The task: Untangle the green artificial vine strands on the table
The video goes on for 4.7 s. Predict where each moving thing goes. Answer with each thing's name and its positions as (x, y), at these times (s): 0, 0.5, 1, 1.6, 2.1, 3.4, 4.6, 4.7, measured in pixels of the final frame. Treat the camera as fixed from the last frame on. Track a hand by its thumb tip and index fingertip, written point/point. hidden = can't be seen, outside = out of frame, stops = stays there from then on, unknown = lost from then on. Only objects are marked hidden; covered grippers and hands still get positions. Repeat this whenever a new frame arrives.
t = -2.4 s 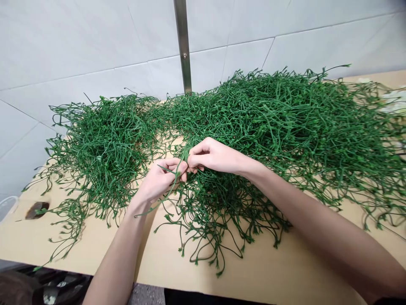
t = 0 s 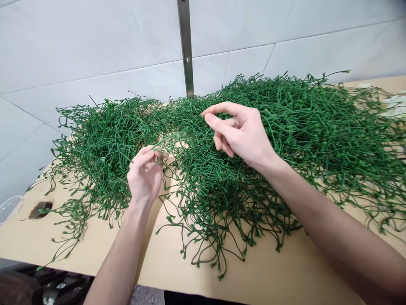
green artificial vine strand: (166, 146) (172, 148) (178, 153) (184, 149) (187, 140) (179, 154) stops
left hand: (154, 151)/(154, 158) (135, 151)/(161, 151) (176, 152)/(174, 147) (181, 163)/(178, 152) (179, 152)/(183, 155) (186, 158)/(182, 156) stops
right hand: (201, 119)/(199, 123) (184, 153)/(186, 151) (184, 161)/(186, 158) (188, 149)/(192, 151) (192, 133)/(198, 139) (186, 155)/(189, 163) (195, 155)/(190, 164) (190, 157)/(188, 164)

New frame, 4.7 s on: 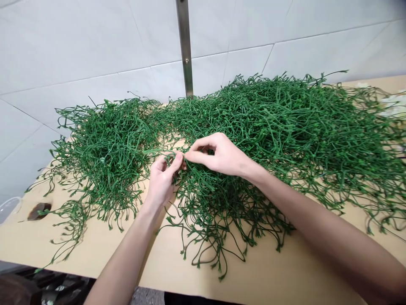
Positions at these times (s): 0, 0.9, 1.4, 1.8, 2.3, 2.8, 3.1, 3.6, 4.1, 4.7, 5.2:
left hand: (185, 155)/(182, 159) (185, 154)/(183, 158) (174, 148)/(179, 151) (174, 149)/(176, 147) (183, 155)/(184, 155) (189, 157)/(185, 160) (183, 153)/(181, 157) (180, 152)/(178, 151) (188, 159)/(187, 154) (185, 156)/(186, 159) (183, 156)/(186, 158)
right hand: (189, 157)/(188, 164) (189, 157)/(190, 170) (193, 154)/(188, 160) (179, 159)/(174, 164) (187, 162)/(187, 171) (189, 163)/(189, 169) (199, 159)/(186, 165) (182, 159)/(179, 162) (189, 157)/(197, 165) (192, 154)/(210, 160) (194, 157)/(195, 160)

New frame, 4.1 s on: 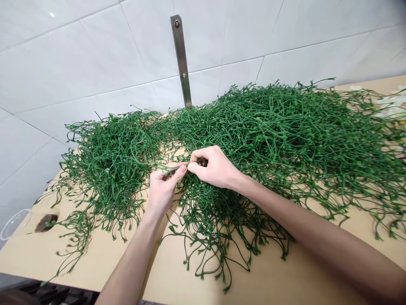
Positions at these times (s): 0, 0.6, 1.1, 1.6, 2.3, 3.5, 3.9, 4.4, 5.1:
left hand: (187, 168)/(186, 163) (184, 166)/(185, 168) (183, 165)/(186, 167) (180, 166)/(183, 162) (181, 164)/(185, 170) (177, 164)/(178, 161) (172, 162)/(171, 159) (179, 167)/(176, 161) (179, 167)/(181, 166)
right hand: (189, 166)/(197, 173) (191, 163)/(208, 168) (193, 165)/(195, 168) (193, 164)/(184, 159) (198, 161)/(188, 164) (184, 170)/(189, 171) (185, 164)/(184, 163) (185, 163)/(185, 164) (190, 161)/(190, 163)

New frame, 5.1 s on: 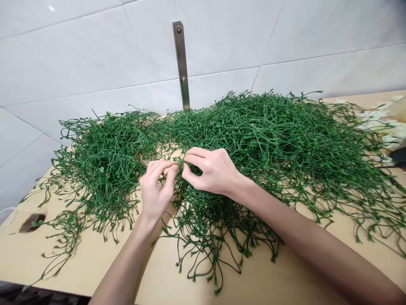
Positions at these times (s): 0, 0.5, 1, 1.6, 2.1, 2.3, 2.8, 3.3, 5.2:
green artificial vine strand: (179, 164) (182, 171) (177, 171) (180, 174) (188, 175) (185, 176) (175, 166) (181, 171) hidden
left hand: (175, 168)/(178, 167) (181, 172)/(182, 185) (172, 163)/(171, 178) (178, 170)/(179, 182) (183, 175)/(188, 184) (182, 174)/(185, 183) (170, 162)/(174, 175) (182, 169)/(177, 181) (149, 165)/(147, 157)
right hand: (186, 162)/(186, 165) (184, 172)/(189, 177) (193, 165)/(181, 171) (182, 176)/(183, 182) (188, 181)/(201, 183) (188, 179)/(196, 184) (185, 168)/(180, 163) (182, 173)/(181, 177) unknown

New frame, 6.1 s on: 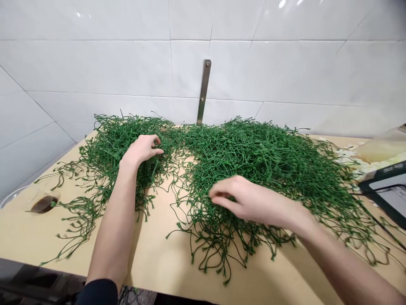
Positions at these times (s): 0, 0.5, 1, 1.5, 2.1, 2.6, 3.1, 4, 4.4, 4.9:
green artificial vine strand: hidden hidden hidden (179, 123) (203, 140) (201, 151) (201, 161) (204, 146) stops
left hand: (162, 151)/(160, 146) (155, 126)/(156, 127) (148, 138)/(150, 136) (174, 126)/(176, 121) (194, 141)/(193, 146) (199, 151)/(199, 158) (202, 161)/(193, 172) (195, 138)/(184, 152) (203, 142)/(191, 157) (207, 146)/(194, 161)

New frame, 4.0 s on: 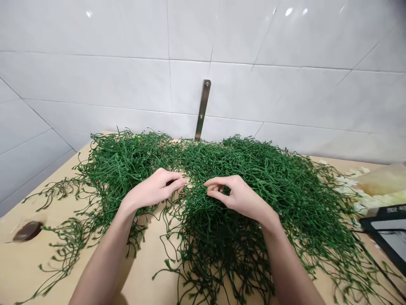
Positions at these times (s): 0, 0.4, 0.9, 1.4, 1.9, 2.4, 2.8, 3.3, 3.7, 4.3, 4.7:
green artificial vine strand: (197, 184) (192, 188) (195, 188) (190, 193) (190, 182) (195, 187) (196, 189) (196, 192) (192, 182) (195, 184) (198, 185)
left hand: (187, 179)/(175, 192) (195, 183)/(182, 199) (198, 190)/(185, 204) (192, 194)/(179, 203) (193, 183)/(190, 183) (198, 187)/(186, 199) (199, 188)/(185, 200) (202, 189)/(186, 200) (197, 178)/(187, 192) (197, 183)/(193, 188) (200, 186)/(196, 190)
right hand: (207, 193)/(202, 189) (190, 196)/(184, 194) (195, 194)/(191, 200) (197, 193)/(193, 201) (191, 189)/(183, 189) (193, 190)/(194, 196) (197, 191)/(198, 198) (200, 195)/(201, 204) (197, 187)/(194, 188) (197, 187)/(194, 191) (199, 187)/(197, 194)

